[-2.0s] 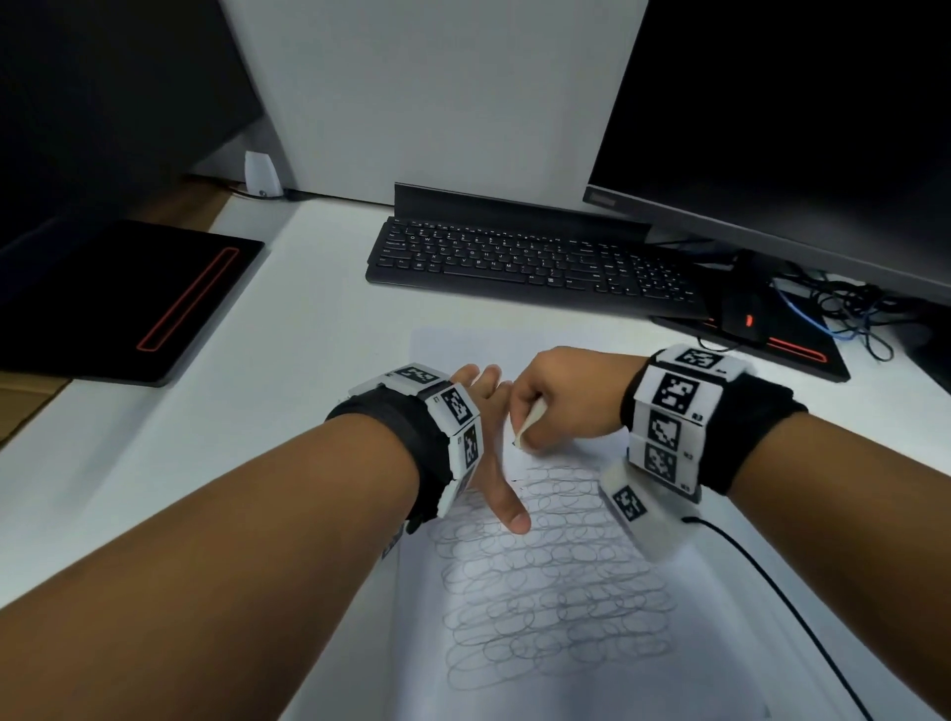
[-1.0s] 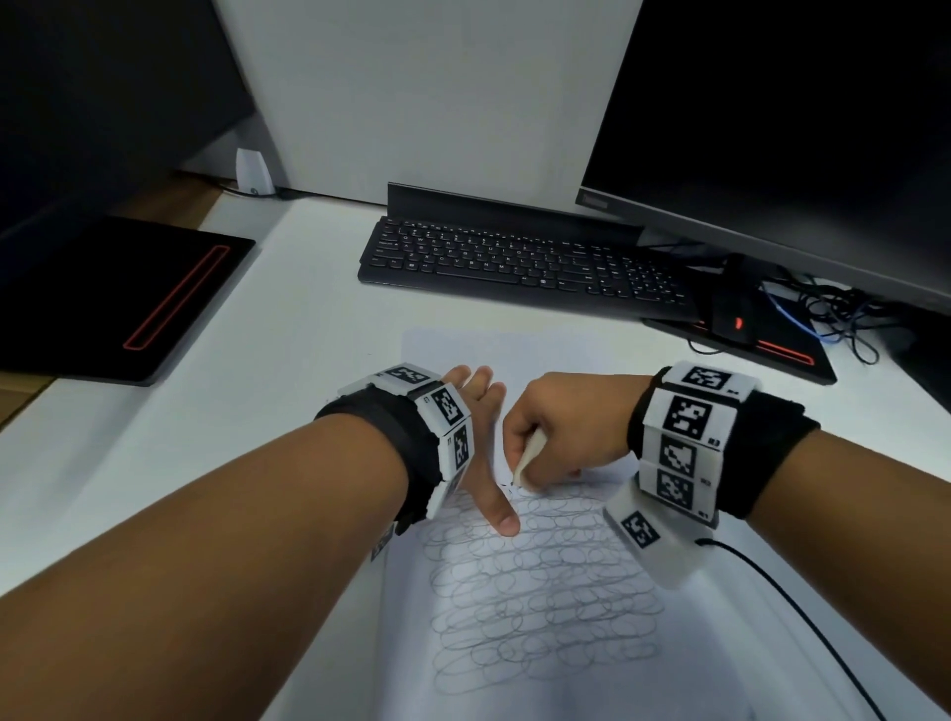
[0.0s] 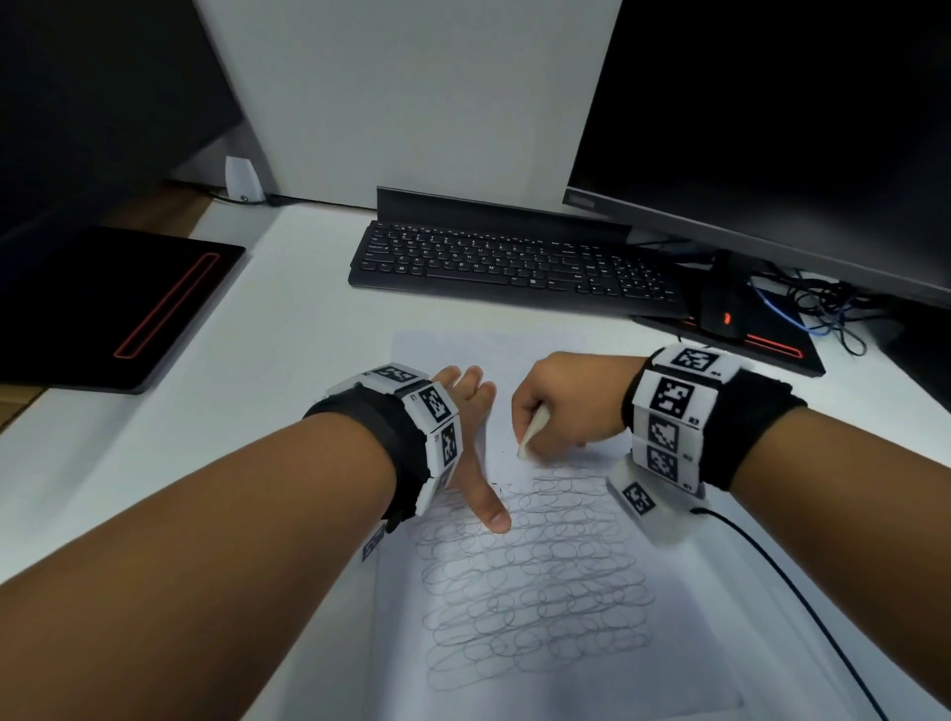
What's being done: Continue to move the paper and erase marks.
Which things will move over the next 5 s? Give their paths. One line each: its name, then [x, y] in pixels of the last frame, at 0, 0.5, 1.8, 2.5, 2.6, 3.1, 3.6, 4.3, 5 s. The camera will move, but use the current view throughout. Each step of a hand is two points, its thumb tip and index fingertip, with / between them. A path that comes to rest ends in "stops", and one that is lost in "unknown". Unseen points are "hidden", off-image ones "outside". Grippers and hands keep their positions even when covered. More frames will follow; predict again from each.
white eraser: [533, 431] [540, 422] [559, 424] [564, 440] [565, 463] [577, 431] [579, 429] [579, 471] [600, 443]
left hand: [499, 522]/[489, 392] [501, 520]/[491, 389] [539, 523]/[523, 385] [533, 524]/[519, 390] [534, 526]/[518, 391] [533, 529]/[518, 395] [545, 530]/[528, 394] [578, 532]/[567, 399] [576, 537]/[557, 390]
right hand: [527, 452]/[525, 449] [537, 435]/[536, 436] [549, 445]/[547, 441] [558, 459]/[552, 454] [562, 483]/[556, 479] [568, 452]/[565, 448] [571, 447]/[572, 444] [578, 490]/[571, 483] [591, 467]/[587, 464]

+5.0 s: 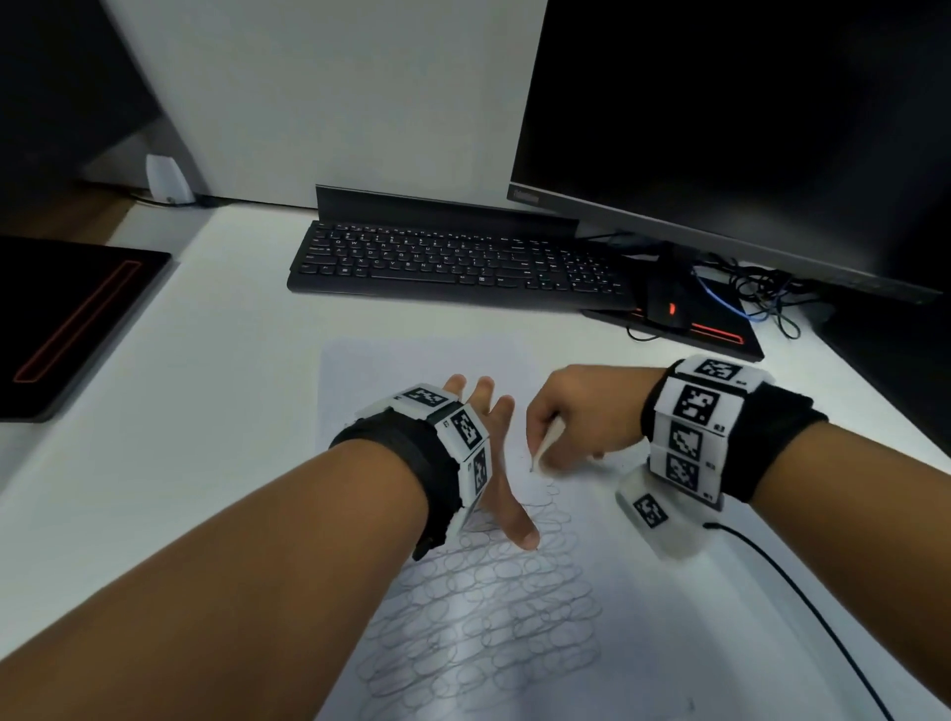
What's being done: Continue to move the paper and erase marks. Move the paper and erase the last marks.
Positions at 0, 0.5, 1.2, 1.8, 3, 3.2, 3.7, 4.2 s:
white eraser: [548, 442] [552, 472] [559, 470] [484, 421] [542, 418] [414, 467] [366, 458] [369, 475]
left hand: [527, 538]/[508, 390] [527, 541]/[509, 390] [525, 541]/[509, 392] [320, 559]/[335, 390] [323, 575]/[341, 397] stops
right hand: [540, 466]/[537, 464] [548, 492]/[543, 490] [552, 491]/[545, 487] [470, 418]/[521, 429] [541, 393]/[525, 385] [412, 436]/[393, 443] [367, 420]/[341, 435] [379, 434]/[358, 442]

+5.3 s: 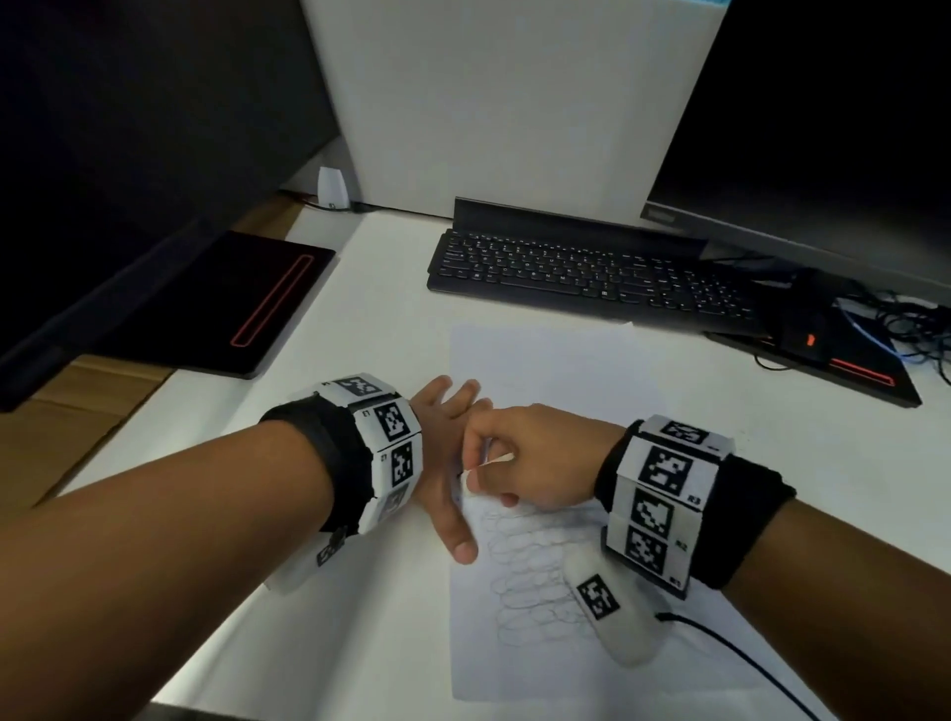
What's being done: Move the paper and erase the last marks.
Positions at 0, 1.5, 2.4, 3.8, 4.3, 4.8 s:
white eraser: [483, 473] [497, 478] [516, 471] [530, 456] [543, 433] [550, 433]
left hand: [481, 547]/[519, 442] [460, 546]/[501, 401] [455, 552]/[490, 397] [459, 551]/[488, 395] [510, 546]/[522, 388] [510, 542]/[530, 391]
right hand: [462, 474]/[469, 470] [481, 483]/[483, 479] [500, 482]/[502, 477] [519, 466]/[520, 462] [528, 441]/[529, 439] [533, 443]/[534, 439]

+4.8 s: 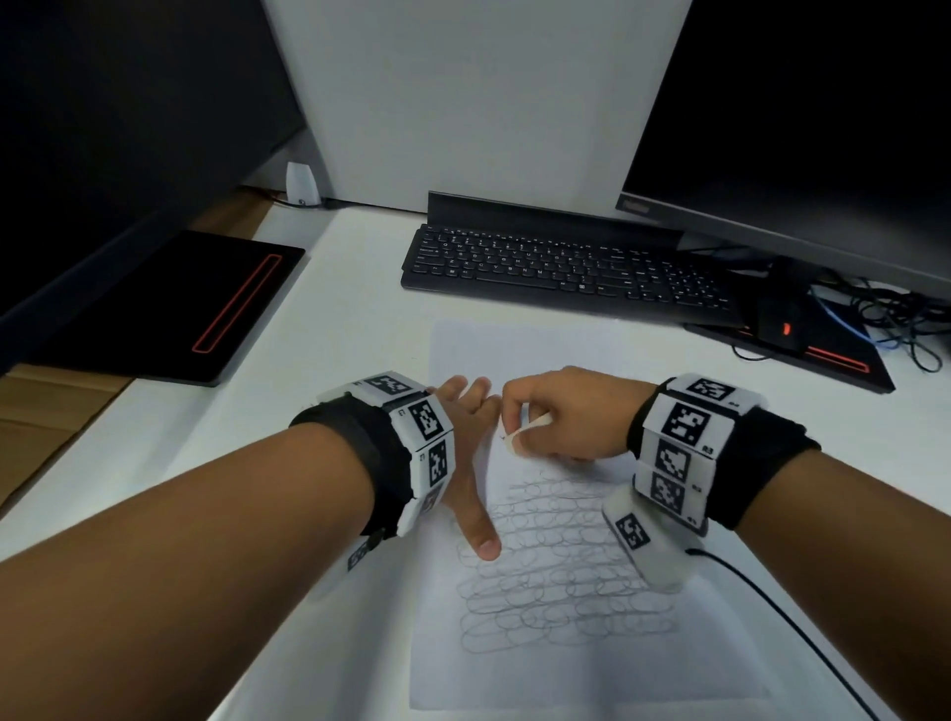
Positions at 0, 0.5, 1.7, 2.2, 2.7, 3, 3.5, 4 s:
white eraser: [526, 433] [531, 451] [548, 443] [544, 475] [546, 477] [551, 480] [565, 448] [575, 448]
right hand: [509, 443]/[510, 439] [508, 466]/[512, 462] [532, 455]/[536, 451] [528, 484]/[526, 481] [534, 487]/[529, 485] [539, 490]/[531, 489] [548, 461]/[543, 461] [558, 467]/[558, 464]

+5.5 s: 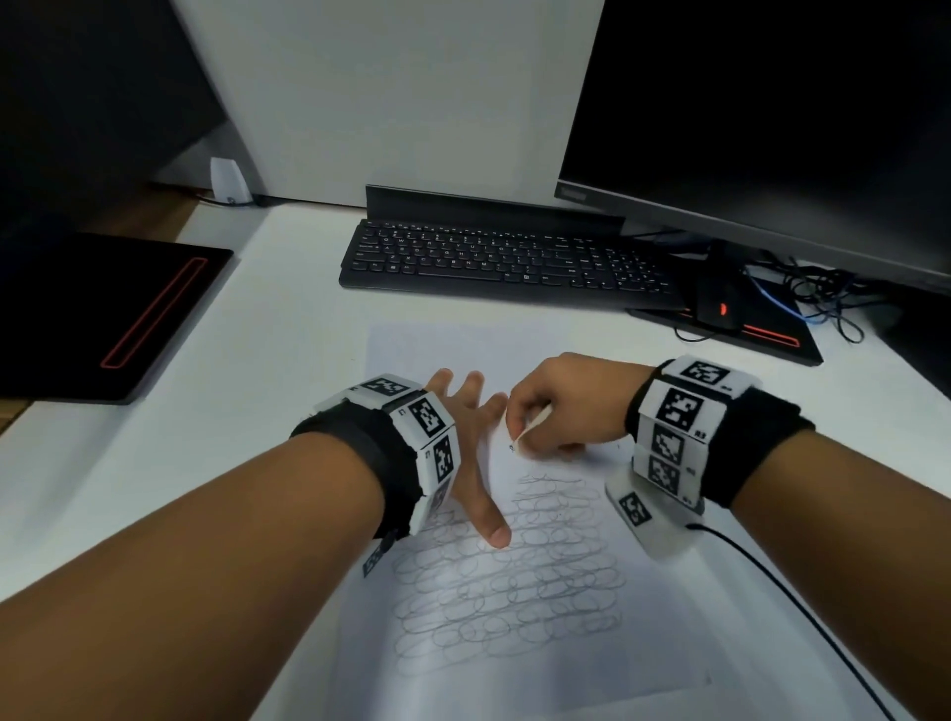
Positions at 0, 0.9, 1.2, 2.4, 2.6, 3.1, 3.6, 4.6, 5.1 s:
white eraser: [530, 428] [539, 435] [542, 436] [558, 440] [557, 456] [556, 479] [580, 440] [580, 464] [584, 491]
left hand: [498, 540]/[508, 392] [498, 542]/[504, 391] [495, 541]/[504, 391] [495, 542]/[502, 391] [494, 543]/[502, 392] [490, 544]/[501, 391] [494, 545]/[502, 392] [560, 558]/[559, 411] [560, 556]/[559, 404]
right hand: [522, 452]/[515, 448] [527, 457]/[520, 453] [530, 459]/[523, 456] [548, 459]/[540, 456] [548, 474]/[540, 470] [552, 496]/[540, 492] [570, 457]/[566, 454] [572, 479]/[568, 474] [578, 507]/[571, 503]

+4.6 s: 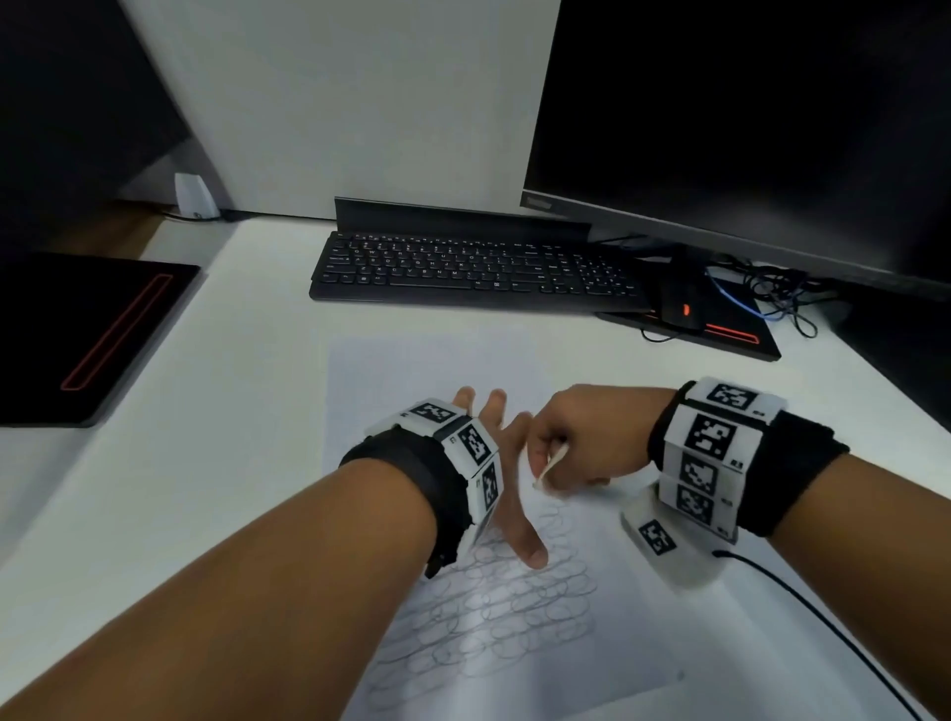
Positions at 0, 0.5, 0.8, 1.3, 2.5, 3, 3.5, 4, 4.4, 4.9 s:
white eraser: [551, 465] [555, 491] [559, 492] [567, 486] [556, 469] [385, 487] [389, 488] [394, 477] [448, 439] [560, 406]
left hand: [534, 559]/[531, 415] [534, 557]/[531, 407] [533, 560]/[530, 408] [532, 562]/[529, 410] [312, 568]/[337, 407] [319, 592]/[334, 409] [320, 596]/[333, 409] [318, 596]/[332, 410] [320, 595]/[332, 408] [323, 567]/[329, 399]
right hand: [544, 481]/[541, 476] [550, 508]/[544, 505] [550, 511]/[543, 506] [560, 502]/[551, 501] [566, 485]/[552, 479] [375, 458]/[354, 476] [382, 459]/[361, 465] [395, 451]/[378, 447] [457, 407]/[437, 407] [563, 377]/[543, 382]

